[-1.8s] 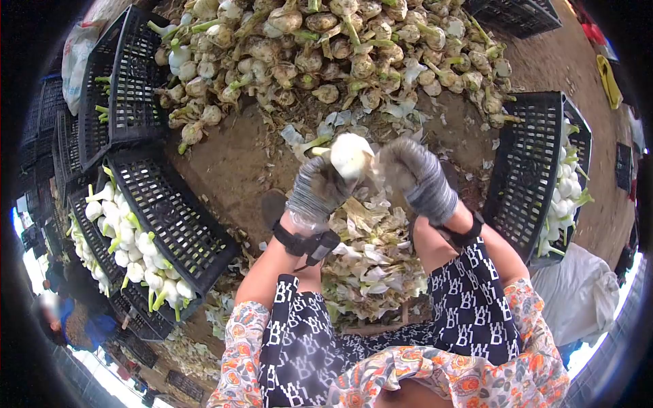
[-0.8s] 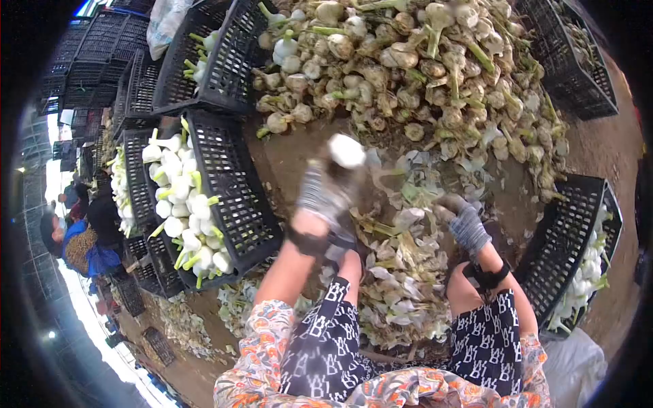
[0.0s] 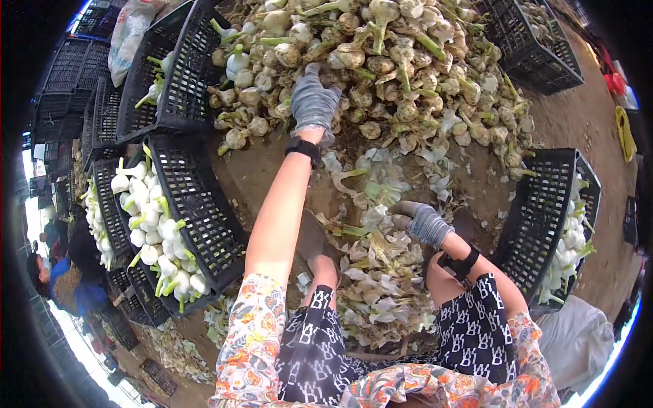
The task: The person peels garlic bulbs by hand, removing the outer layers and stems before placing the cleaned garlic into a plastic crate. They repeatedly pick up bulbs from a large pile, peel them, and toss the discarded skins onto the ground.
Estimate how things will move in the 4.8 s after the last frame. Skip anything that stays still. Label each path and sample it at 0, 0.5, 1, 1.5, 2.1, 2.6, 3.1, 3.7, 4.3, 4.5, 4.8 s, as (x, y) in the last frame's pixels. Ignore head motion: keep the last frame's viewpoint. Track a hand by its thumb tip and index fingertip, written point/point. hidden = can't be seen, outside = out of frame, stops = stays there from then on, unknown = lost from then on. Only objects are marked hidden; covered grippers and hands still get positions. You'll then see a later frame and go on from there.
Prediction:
garlic bulb with long stem: hidden (410, 180) (403, 190) (391, 182) (404, 194) (397, 201) (383, 179) (394, 175) (397, 185) (400, 189) (387, 189)
left hand: (338, 90)/(314, 66) (405, 191)/(395, 156) (416, 217)/(400, 165) (374, 170)/(395, 183) (412, 186)/(401, 175) (381, 191)/(389, 179) (366, 176)/(384, 170) (369, 174)/(379, 176) (384, 180)/(380, 178) (382, 187)/(386, 181) (368, 185)/(378, 179)
right hand: (395, 217)/(394, 210) (418, 176)/(416, 162) (422, 183)/(416, 177) (415, 203)/(410, 189) (425, 199)/(419, 183) (424, 186)/(420, 192) (417, 202)/(419, 187) (409, 199)/(416, 181) (432, 179)/(435, 166) (429, 174)/(428, 158) (420, 191)/(424, 169)

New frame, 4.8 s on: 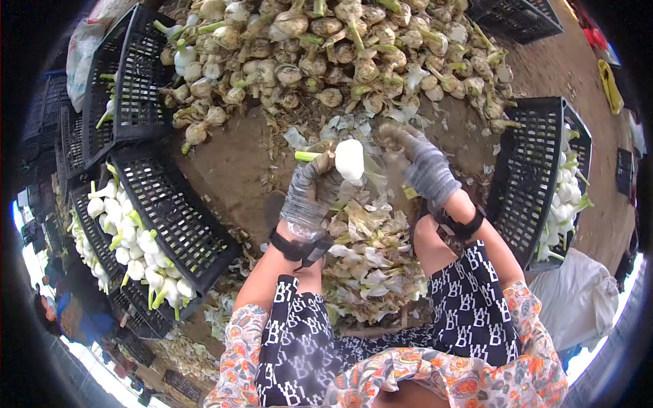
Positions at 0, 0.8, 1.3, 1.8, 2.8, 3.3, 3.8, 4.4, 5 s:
garlic bulb with long stem: (349, 159) (411, 149) (58, 115) hidden hidden hidden hidden hidden hidden
large garlic bulb with green stem: hidden hidden hidden (252, 70) (365, 149) (352, 153) (374, 160) (362, 172) (320, 138)
left hand: (325, 158)/(338, 149) (355, 148)/(368, 142) (133, 98)/(152, 81) (267, 94)/(257, 72) (376, 177)/(344, 128) (336, 153)/(356, 139) (369, 161)/(354, 133) (338, 154)/(353, 133) (290, 132)/(305, 128)
right hand: (389, 156)/(389, 130) (415, 167)/(421, 129) (385, 181)/(381, 167) (366, 189)/(366, 178) (388, 139)/(381, 129) (392, 162)/(382, 144) (395, 162)/(385, 144) (403, 150)/(395, 141) (394, 187)/(392, 161)

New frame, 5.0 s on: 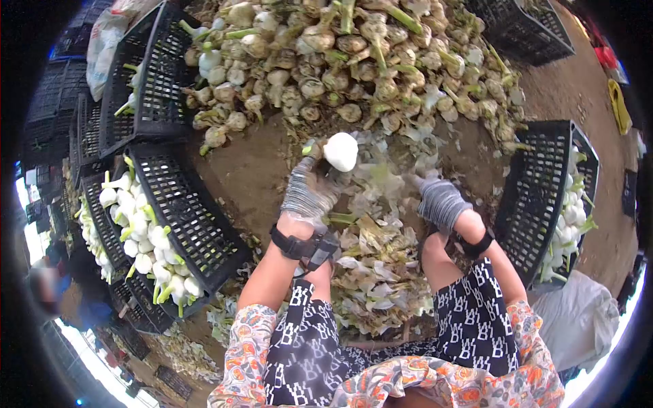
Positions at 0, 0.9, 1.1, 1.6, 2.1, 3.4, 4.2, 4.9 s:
garlic bulb with long stem: (311, 89) (311, 90) (352, 129) (387, 162) (375, 165) (389, 171) (361, 152) (367, 168)
left hand: (312, 144)/(326, 141) (319, 93)/(301, 79) (343, 128)/(352, 114) (393, 186)/(376, 142) (361, 146)/(378, 157) (379, 166)/(378, 158) (340, 153)/(355, 148) (346, 164)/(355, 161)
right hand: (407, 204)/(407, 179) (384, 209)/(383, 188) (392, 173)/(386, 152) (408, 160)/(406, 151) (403, 185)/(399, 166) (420, 179)/(414, 157) (390, 179)/(395, 173) (402, 157)/(397, 148)

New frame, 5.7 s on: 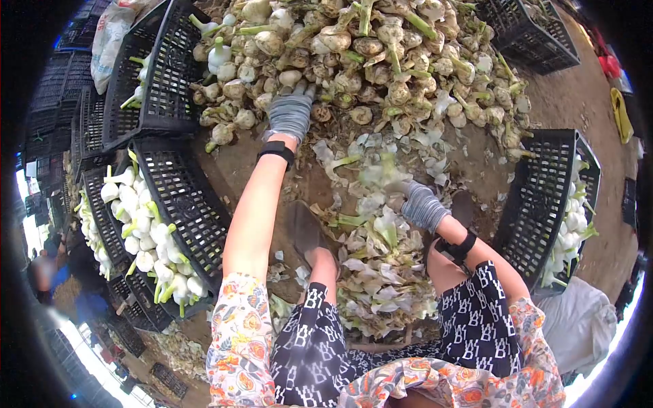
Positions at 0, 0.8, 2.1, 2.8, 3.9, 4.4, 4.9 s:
garlic bulb with green stem: hidden (385, 175) (390, 183) (384, 191) (378, 166) (386, 180) (383, 181)
left hand: (298, 101)/(306, 87) (402, 197)/(380, 153) (392, 180)/(383, 163) (377, 181)/(382, 169) (355, 165)/(369, 165) (370, 166)/(369, 165) (370, 170)/(367, 167)
right hand: (390, 200)/(390, 189) (406, 167)/(407, 152) (409, 184)/(400, 177) (408, 190)/(407, 164) (414, 175)/(407, 165) (395, 176)/(405, 164) (400, 179)/(403, 171)

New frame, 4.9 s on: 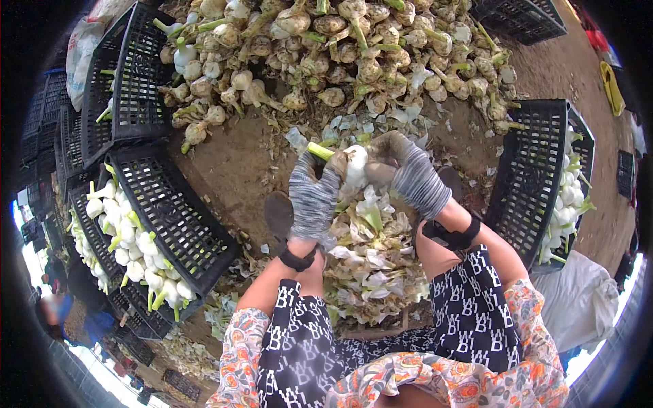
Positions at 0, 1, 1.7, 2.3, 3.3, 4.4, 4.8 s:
garlic bulb with green stem: (354, 165) (82, 122) hidden hidden hidden hidden hidden
small garlic bulb with stem: (241, 80) (241, 80) (365, 152) (365, 161) (355, 153) (366, 164) (359, 164)
left hand: (338, 155)/(336, 152) (149, 99)/(154, 83) (358, 147)/(353, 134) (378, 186)/(359, 142) (352, 159)/(344, 137) (352, 150)/(361, 143) (343, 158)/(348, 145)
right hand: (372, 162)/(375, 152) (374, 169)/(372, 167) (368, 150)/(373, 130) (384, 148)/(378, 145) (377, 165)/(375, 153) (393, 169)/(384, 160) (424, 158)/(406, 152)

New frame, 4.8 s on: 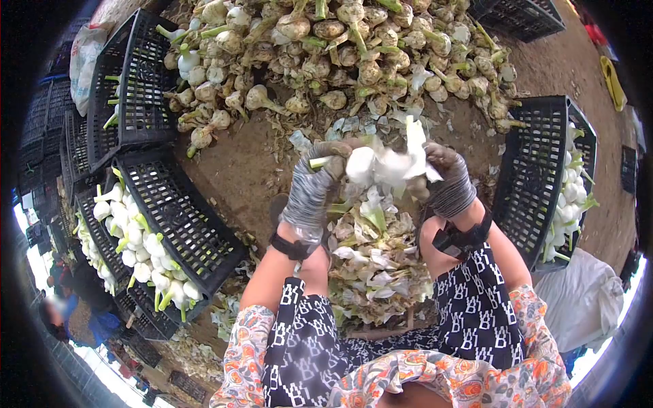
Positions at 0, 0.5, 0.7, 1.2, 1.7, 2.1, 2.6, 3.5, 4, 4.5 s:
small garlic bulb with stem: (360, 165) (416, 190) (534, 174) hidden hidden hidden hidden hidden hidden hidden
small garlic bulb with thin stem: (334, 100) (334, 100) (334, 100) (386, 134) (383, 160) (387, 164) (381, 160) (376, 158) (380, 167) (381, 166)
left hand: (343, 159)/(349, 146) (396, 177)/(388, 151) (344, 128)/(330, 100) (377, 129)/(377, 117) (394, 177)/(380, 144) (385, 176)/(382, 150) (391, 176)/(379, 146) (370, 164)/(365, 145) (358, 154)/(383, 152) (378, 169)/(379, 150)
right hand: (423, 157)/(406, 152) (416, 195)/(410, 165) (550, 180)/(527, 157) (408, 154)/(415, 124) (399, 149)/(396, 144) (409, 154)/(401, 156) (402, 154)/(396, 151) (392, 168)/(389, 166) (411, 164)/(392, 157) (409, 171)/(408, 158)

